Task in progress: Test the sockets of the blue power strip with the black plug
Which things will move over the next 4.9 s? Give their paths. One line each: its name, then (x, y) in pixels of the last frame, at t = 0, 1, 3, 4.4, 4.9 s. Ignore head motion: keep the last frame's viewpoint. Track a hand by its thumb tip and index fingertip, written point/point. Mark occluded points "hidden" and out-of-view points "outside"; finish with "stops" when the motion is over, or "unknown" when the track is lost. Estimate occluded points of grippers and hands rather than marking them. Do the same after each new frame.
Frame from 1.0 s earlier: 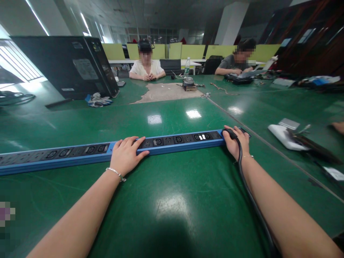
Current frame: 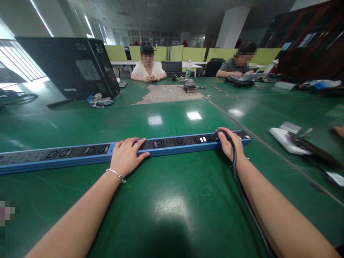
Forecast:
black plug with power cord: (221, 133) (220, 135) (215, 133) (193, 139) (192, 140)
left hand: (148, 152)/(145, 139) (148, 152)/(145, 139) (150, 152)/(145, 139) (150, 152)/(146, 139) (157, 152)/(153, 138)
right hand: (220, 133)/(218, 129) (216, 134)/(216, 129) (216, 130)/(215, 124) (188, 139)/(190, 133) (187, 143)/(190, 133)

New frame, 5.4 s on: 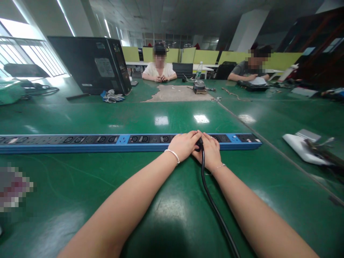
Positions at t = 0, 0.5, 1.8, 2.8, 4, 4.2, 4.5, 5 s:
black plug with power cord: (200, 143) (200, 142) (149, 133) (155, 138) (154, 139) (154, 139) (143, 122) (118, 133)
left hand: (198, 146)/(201, 134) (196, 140)/(200, 134) (152, 135)/(152, 130) (159, 138)/(158, 132) (156, 140)/(159, 133) (154, 141)/(158, 134) (145, 125)/(144, 115) (120, 136)/(122, 129)
right hand: (193, 148)/(197, 132) (195, 147)/(197, 133) (190, 146)/(194, 136) (189, 146)/(194, 135) (182, 153)/(176, 140) stops

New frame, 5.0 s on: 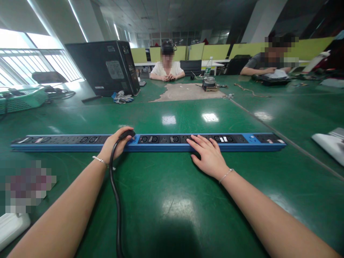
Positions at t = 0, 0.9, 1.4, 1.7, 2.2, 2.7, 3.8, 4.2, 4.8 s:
black plug with power cord: (128, 133) (131, 139) (131, 140) (131, 140) (124, 133) (97, 135) (98, 140) (96, 138) (129, 137)
left hand: (130, 136)/(132, 130) (135, 142)/(136, 135) (135, 142)/(136, 134) (136, 142)/(137, 134) (127, 134)/(127, 127) (101, 135)/(102, 129) (103, 141)/(104, 134) (95, 136)/(95, 130) (132, 138)/(135, 132)
right hand: (194, 154)/(187, 141) (194, 154)/(187, 141) (193, 155)/(187, 141) (184, 155)/(185, 139) (175, 150)/(174, 137) stops

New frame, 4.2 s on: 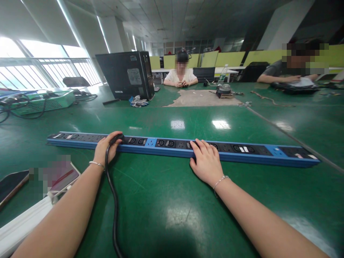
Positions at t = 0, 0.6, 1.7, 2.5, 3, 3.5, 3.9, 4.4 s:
black plug with power cord: (118, 138) (148, 139) (147, 131) (178, 140) (180, 143) stops
left hand: (118, 137)/(118, 131) (150, 140)/(152, 135) (151, 135)/(150, 126) (180, 142)/(181, 136) (184, 144)/(185, 138) (186, 153)/(185, 138) (178, 150)/(178, 135) (178, 149)/(177, 139)
right hand: (193, 157)/(191, 143) (193, 157)/(191, 143) (195, 156)/(191, 143) (195, 156)/(191, 143) (195, 157)/(191, 143) (194, 156)/(192, 142) (183, 150)/(180, 141) (182, 146)/(179, 142)

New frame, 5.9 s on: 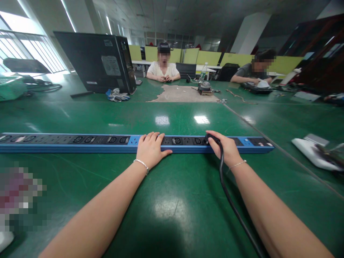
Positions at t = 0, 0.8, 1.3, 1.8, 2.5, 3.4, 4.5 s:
black plug with power cord: (211, 138) (210, 141) (247, 134) (241, 138) (239, 140) (250, 138) hidden
right hand: (210, 139)/(206, 133) (207, 143)/(204, 135) (249, 134)/(247, 127) (241, 137)/(239, 132) (238, 141)/(235, 135) (251, 138)/(248, 133) unknown

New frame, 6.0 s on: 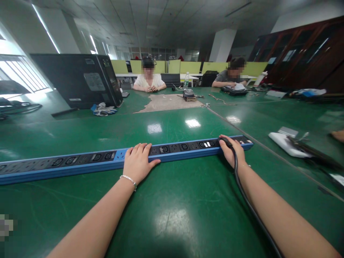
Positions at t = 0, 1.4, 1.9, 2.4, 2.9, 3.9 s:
black plug with power cord: (224, 140) (198, 141) (198, 141) (197, 144) (196, 143) (154, 145)
right hand: (221, 141)/(219, 136) (196, 139)/(194, 139) (194, 139)/(192, 139) (193, 143)/(192, 140) (192, 142)/(192, 138) (151, 144)/(149, 144)

